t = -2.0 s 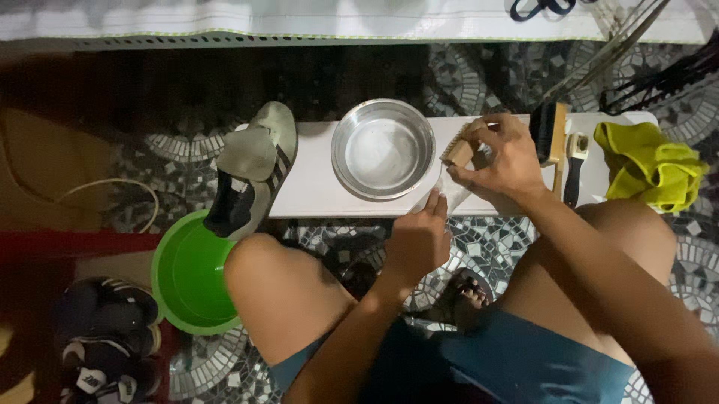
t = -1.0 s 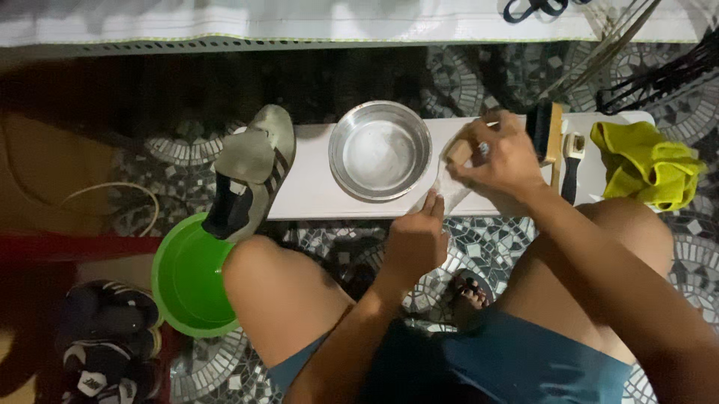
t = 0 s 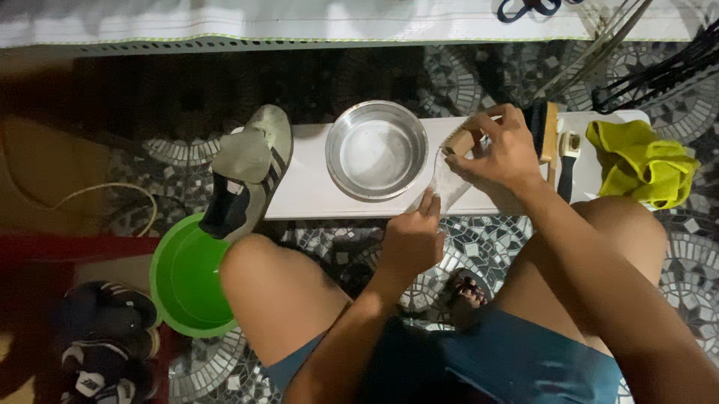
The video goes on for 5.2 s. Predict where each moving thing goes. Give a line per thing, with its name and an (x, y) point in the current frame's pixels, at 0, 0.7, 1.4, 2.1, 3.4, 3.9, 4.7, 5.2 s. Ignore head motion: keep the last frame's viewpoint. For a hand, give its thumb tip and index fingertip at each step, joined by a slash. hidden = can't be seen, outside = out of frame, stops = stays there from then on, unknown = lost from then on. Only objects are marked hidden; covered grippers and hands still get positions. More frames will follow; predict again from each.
small wooden scrub brush: (463, 140) (490, 144) (478, 149) (478, 159) (447, 178) (446, 180) (460, 160) (446, 188)
white shoe insole: (452, 178) (457, 165) (453, 167) (453, 162) (450, 168) (448, 167) (449, 168) (450, 161)
left hand: (440, 237)/(436, 197) (441, 236)/(438, 199) (442, 234)/(438, 197) (442, 234)/(439, 193) (431, 237)/(424, 206) (427, 233)/(417, 203) (425, 234)/(421, 206) (426, 228)/(424, 213)
right hand: (451, 159)/(469, 130) (481, 164)/(491, 124) (472, 176)/(474, 135) (469, 181)/(478, 145) (444, 198)/(453, 162) (443, 197)/(448, 159) (446, 185)/(465, 151) (443, 205)/(453, 168)

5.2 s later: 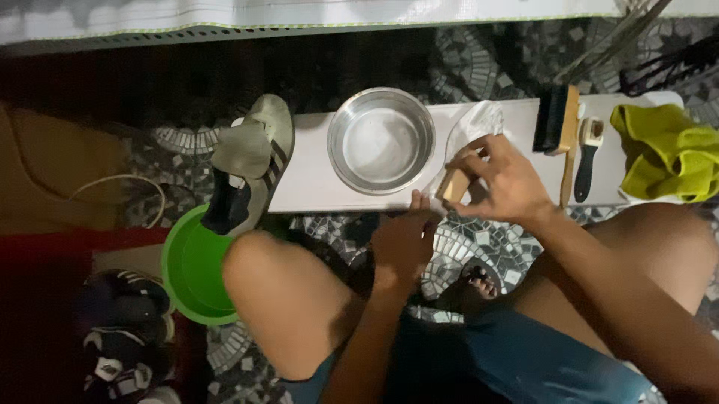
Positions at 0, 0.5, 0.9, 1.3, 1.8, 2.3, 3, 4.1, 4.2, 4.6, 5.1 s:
small wooden scrub brush: (455, 183) (469, 171) (460, 200) (472, 176) (470, 187) (473, 190) (446, 144) (388, 139) (389, 147) stops
left hand: (433, 223)/(432, 207) (437, 226)/(431, 200) (435, 224)/(432, 205) (440, 220)/(430, 200) (437, 223)/(430, 200) (440, 221)/(428, 198) (444, 221)/(429, 194) (455, 236)/(429, 200) (459, 243)/(431, 202) (454, 231)/(436, 207) (472, 227)/(449, 228)
right hand: (452, 200)/(463, 161) (461, 194)/(477, 152) (459, 218)/(465, 172) (463, 200)/(482, 154) (467, 206)/(483, 163) (471, 201)/(488, 161) (445, 176)/(452, 118) (402, 169)/(377, 114) (401, 169)/(378, 114) (387, 165)/(382, 116) (386, 174)/(386, 115)

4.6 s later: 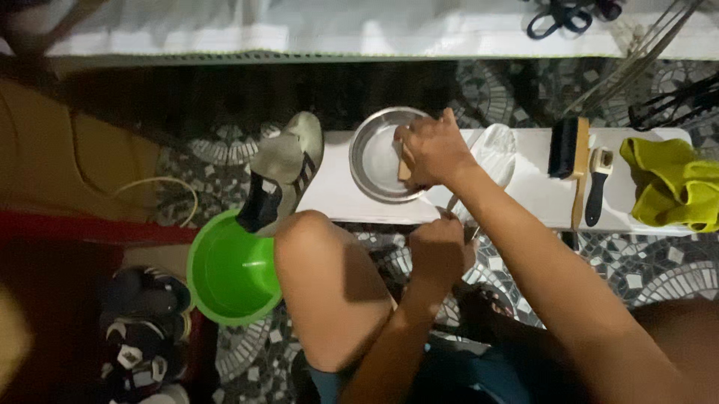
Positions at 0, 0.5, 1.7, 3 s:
small wooden scrub brush: (404, 160) (407, 158) (452, 162) (490, 189)
white shoe insole: (483, 180) (483, 174) (472, 192) (490, 161)
left hand: (467, 243)/(450, 219) (484, 238)/(461, 238) (473, 247)/(452, 215) (466, 227)/(450, 240)
right hand: (405, 177)/(403, 133) (405, 184)/(407, 132) (454, 190)/(458, 137) (481, 211)/(501, 167)

